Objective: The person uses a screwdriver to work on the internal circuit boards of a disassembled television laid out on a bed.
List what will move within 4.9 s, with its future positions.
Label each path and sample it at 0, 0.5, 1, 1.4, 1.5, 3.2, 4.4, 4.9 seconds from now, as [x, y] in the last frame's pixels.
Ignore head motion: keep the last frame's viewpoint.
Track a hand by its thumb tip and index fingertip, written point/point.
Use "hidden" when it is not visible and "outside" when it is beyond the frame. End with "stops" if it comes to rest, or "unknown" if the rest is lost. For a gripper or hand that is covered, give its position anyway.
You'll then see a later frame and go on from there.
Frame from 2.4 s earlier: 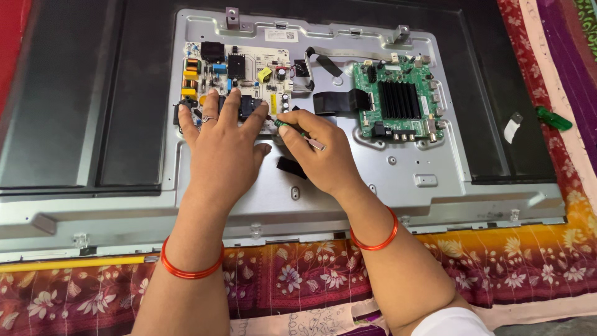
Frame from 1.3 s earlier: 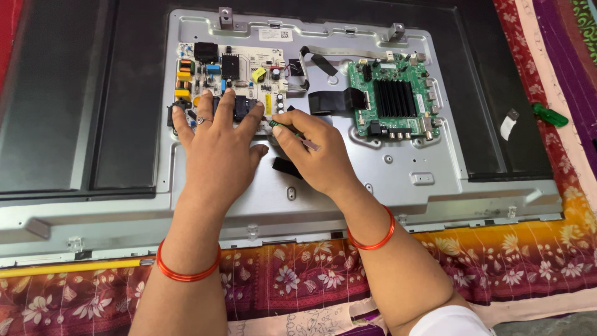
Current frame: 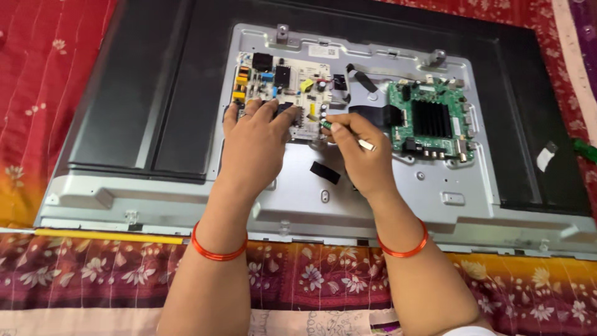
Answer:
slim green-handled metal tool: [341, 133] [334, 136] [333, 138] [332, 141] [332, 141] [331, 140] [324, 138] [324, 139]
left hand: [284, 130]/[293, 108] [288, 138]/[294, 113] [291, 140]/[296, 109] [288, 137]/[288, 103] [288, 137]/[288, 104] [291, 138]/[288, 104] [293, 146]/[296, 109] [297, 149]/[302, 111]
right hand: [333, 128]/[326, 122] [328, 132]/[323, 126] [325, 135]/[321, 126] [326, 135]/[320, 128] [326, 135]/[320, 129] [323, 136]/[321, 127] [315, 136]/[315, 126] [313, 136]/[315, 123]

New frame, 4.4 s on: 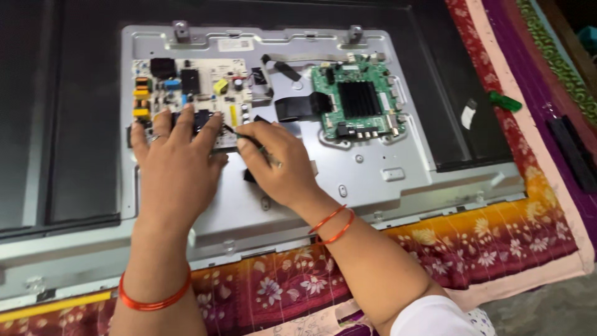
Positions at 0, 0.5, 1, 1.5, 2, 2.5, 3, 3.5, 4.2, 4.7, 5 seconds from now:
slim green-handled metal tool: [253, 144] [254, 145] [255, 144] [254, 141] [251, 143] [257, 141] [255, 144] [252, 145] [253, 141] [246, 139] [337, 95]
left hand: [223, 157]/[217, 115] [229, 159]/[225, 117] [230, 162]/[225, 116] [231, 162]/[223, 113] [232, 161]/[213, 110] [233, 161]/[207, 108] [233, 162]/[208, 108] [234, 162]/[210, 110] [233, 162]/[211, 110] [226, 163]/[212, 113] [230, 160]/[219, 115]
right hand: [242, 143]/[241, 132] [240, 144]/[239, 129] [239, 143]/[239, 127] [240, 143]/[238, 126] [239, 145]/[234, 129] [247, 140]/[244, 130] [247, 142]/[243, 133] [241, 146]/[239, 134] [242, 142]/[241, 128] [236, 144]/[236, 130] [336, 107]/[321, 78]

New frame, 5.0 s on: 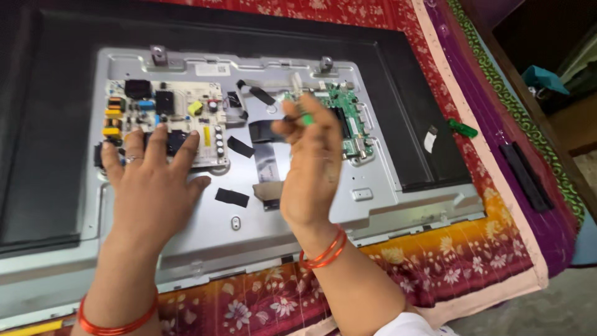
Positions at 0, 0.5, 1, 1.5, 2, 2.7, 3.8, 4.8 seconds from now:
slim green-handled metal tool: [305, 117] [232, 159] [230, 155] [228, 158] [224, 161] [225, 162] [233, 159] [234, 161]
left hand: [206, 179]/[196, 136] [206, 182]/[198, 141] [206, 181]/[196, 140] [206, 182]/[196, 140] [205, 181]/[196, 140] [206, 182]/[195, 141] [203, 181]/[180, 132] [203, 182]/[179, 132]
right hand: [304, 128]/[290, 102] [218, 156]/[210, 139] [216, 155]/[212, 143] [213, 159]/[210, 145] [209, 162]/[207, 145] [209, 163]/[205, 146] [230, 157]/[221, 152] [230, 157]/[222, 155]

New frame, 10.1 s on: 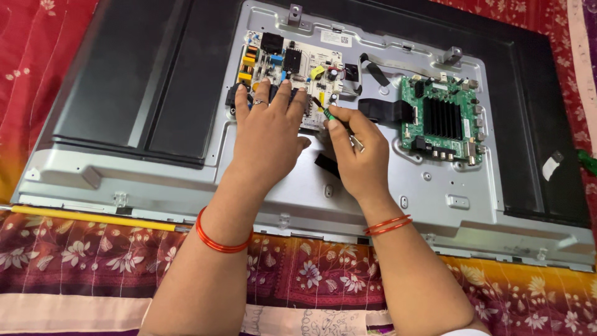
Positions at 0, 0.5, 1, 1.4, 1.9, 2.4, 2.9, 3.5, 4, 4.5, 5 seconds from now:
right hand: [333, 124]/[332, 111] [335, 124]/[331, 114] [330, 126]/[329, 113] [339, 121]/[333, 113] [340, 124]/[332, 116] [333, 128]/[331, 119] [341, 124]/[331, 120] [341, 124]/[332, 119] [343, 124]/[333, 121] [341, 124]/[332, 121] [346, 123]/[334, 120]

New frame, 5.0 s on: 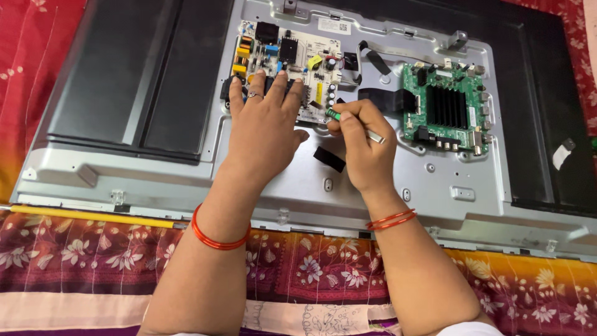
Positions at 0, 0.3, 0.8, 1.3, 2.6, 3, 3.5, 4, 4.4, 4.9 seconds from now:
slim green-handled metal tool: [347, 121] [343, 125] [337, 128] [340, 127] [360, 117] [439, 102] outside [423, 103] [376, 111] [368, 114]
left hand: [304, 135]/[296, 81] [303, 135]/[298, 81] [305, 136]/[298, 81] [282, 116]/[286, 74] [306, 131]/[285, 77] [343, 158]/[337, 103] [338, 155]/[334, 97] [340, 152]/[330, 89] [341, 152]/[329, 89] [321, 136]/[305, 77]
right hand: [345, 116]/[333, 114] [342, 117]/[331, 117] [333, 122]/[328, 118] [340, 120]/[329, 118] [353, 114]/[348, 102] [419, 95]/[418, 85] outside [425, 97]/[410, 88] [368, 107]/[363, 95] [355, 111]/[352, 98]

